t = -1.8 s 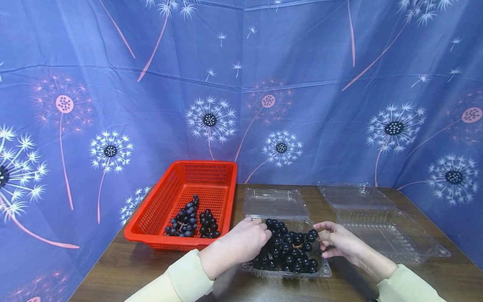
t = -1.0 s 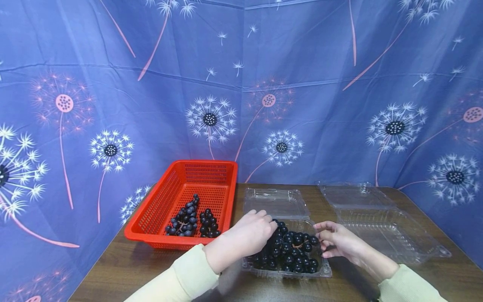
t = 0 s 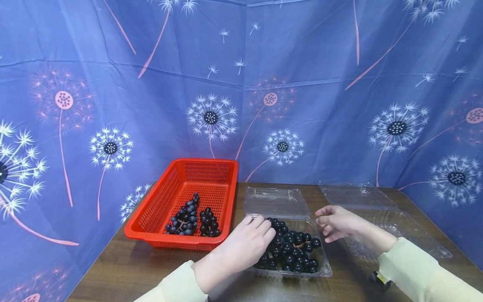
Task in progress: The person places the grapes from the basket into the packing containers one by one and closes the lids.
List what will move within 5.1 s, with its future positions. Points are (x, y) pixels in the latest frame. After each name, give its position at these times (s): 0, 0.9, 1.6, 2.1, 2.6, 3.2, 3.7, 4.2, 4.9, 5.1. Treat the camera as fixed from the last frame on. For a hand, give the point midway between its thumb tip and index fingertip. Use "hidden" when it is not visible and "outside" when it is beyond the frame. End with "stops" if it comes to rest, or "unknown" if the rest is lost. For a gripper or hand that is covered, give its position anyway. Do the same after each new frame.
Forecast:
left hand: (273, 237) (262, 267) (257, 277) (258, 278) (258, 277) (261, 276) stops
right hand: (322, 221) (316, 194) (310, 200) (308, 202) (309, 200) (313, 195) (316, 191) (318, 188) (322, 190) (323, 190)

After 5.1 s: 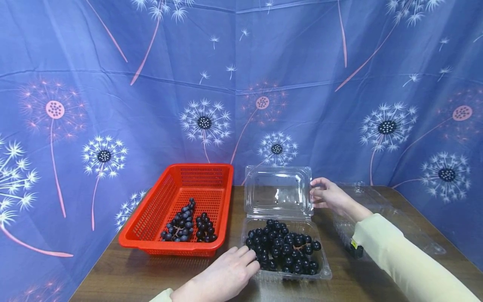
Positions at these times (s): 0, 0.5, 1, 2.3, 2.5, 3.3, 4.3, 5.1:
left hand: (258, 277) (258, 276) (259, 272) (261, 203) (266, 193) (276, 177) (280, 183) (279, 197)
right hand: (317, 190) (319, 191) (321, 193) (323, 197) (323, 198) (324, 200) (329, 204) (325, 207)

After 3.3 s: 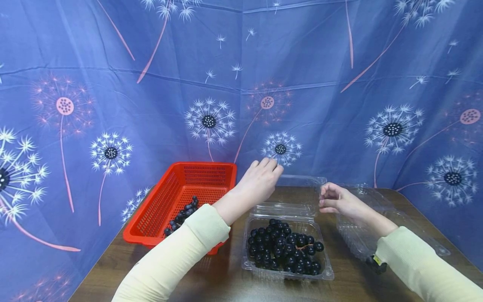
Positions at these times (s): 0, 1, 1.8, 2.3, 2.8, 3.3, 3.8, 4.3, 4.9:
left hand: (280, 177) (284, 183) (283, 197) (283, 201) (280, 202) (280, 207) (282, 217) (283, 229) (284, 240)
right hand: (327, 201) (332, 205) (329, 208) (326, 213) (321, 211) (320, 220) (321, 224) (323, 224) (324, 230)

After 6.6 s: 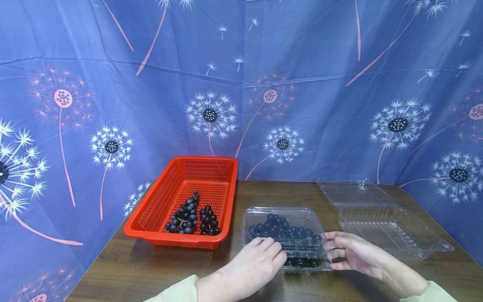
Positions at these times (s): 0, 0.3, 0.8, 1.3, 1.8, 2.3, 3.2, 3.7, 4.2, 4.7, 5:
left hand: (285, 262) (285, 266) (283, 265) (280, 261) (282, 264) (283, 267) (280, 269) (273, 269) (257, 264) (252, 263) (254, 263)
right hand: (333, 241) (332, 244) (331, 245) (326, 243) (326, 246) (325, 246) (326, 254) stops

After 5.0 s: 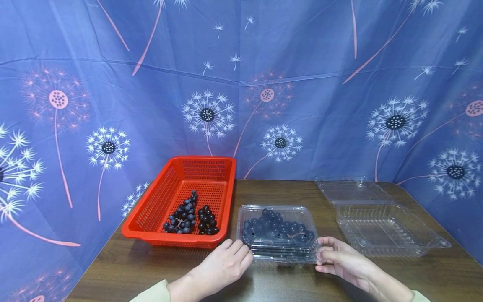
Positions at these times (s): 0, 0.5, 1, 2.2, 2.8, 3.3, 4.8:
clear plastic clamshell container: (277, 234) (277, 233) (278, 232) (279, 232) (280, 231) (279, 231) (280, 215)
bunch of glossy black grapes: (278, 233) (278, 232) (279, 232) (279, 231) (280, 231) (279, 230) (280, 214)
left hand: (252, 262) (252, 261) (251, 261) (249, 262) (251, 258) (252, 259) (258, 236)
right hand: (325, 252) (324, 252) (325, 250) (324, 248) (324, 249) (324, 248) (323, 229)

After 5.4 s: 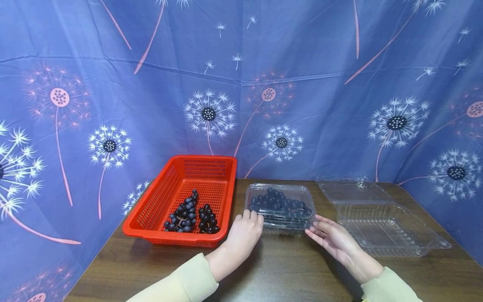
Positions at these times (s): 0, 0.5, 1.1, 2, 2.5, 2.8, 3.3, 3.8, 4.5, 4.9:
clear plastic clamshell container: (280, 207) (280, 201) (281, 195) (278, 188) (276, 186) stops
bunch of glossy black grapes: (279, 206) (280, 200) (281, 194) (277, 187) (276, 185) stops
left hand: (260, 224) (262, 217) (262, 209) (261, 205) (261, 203) (260, 202) (260, 202) (269, 204) (299, 207) (318, 214)
right hand: (320, 221) (319, 214) (319, 207) (315, 198) (313, 194) (311, 193) (311, 192) (316, 188) (338, 177) (358, 177)

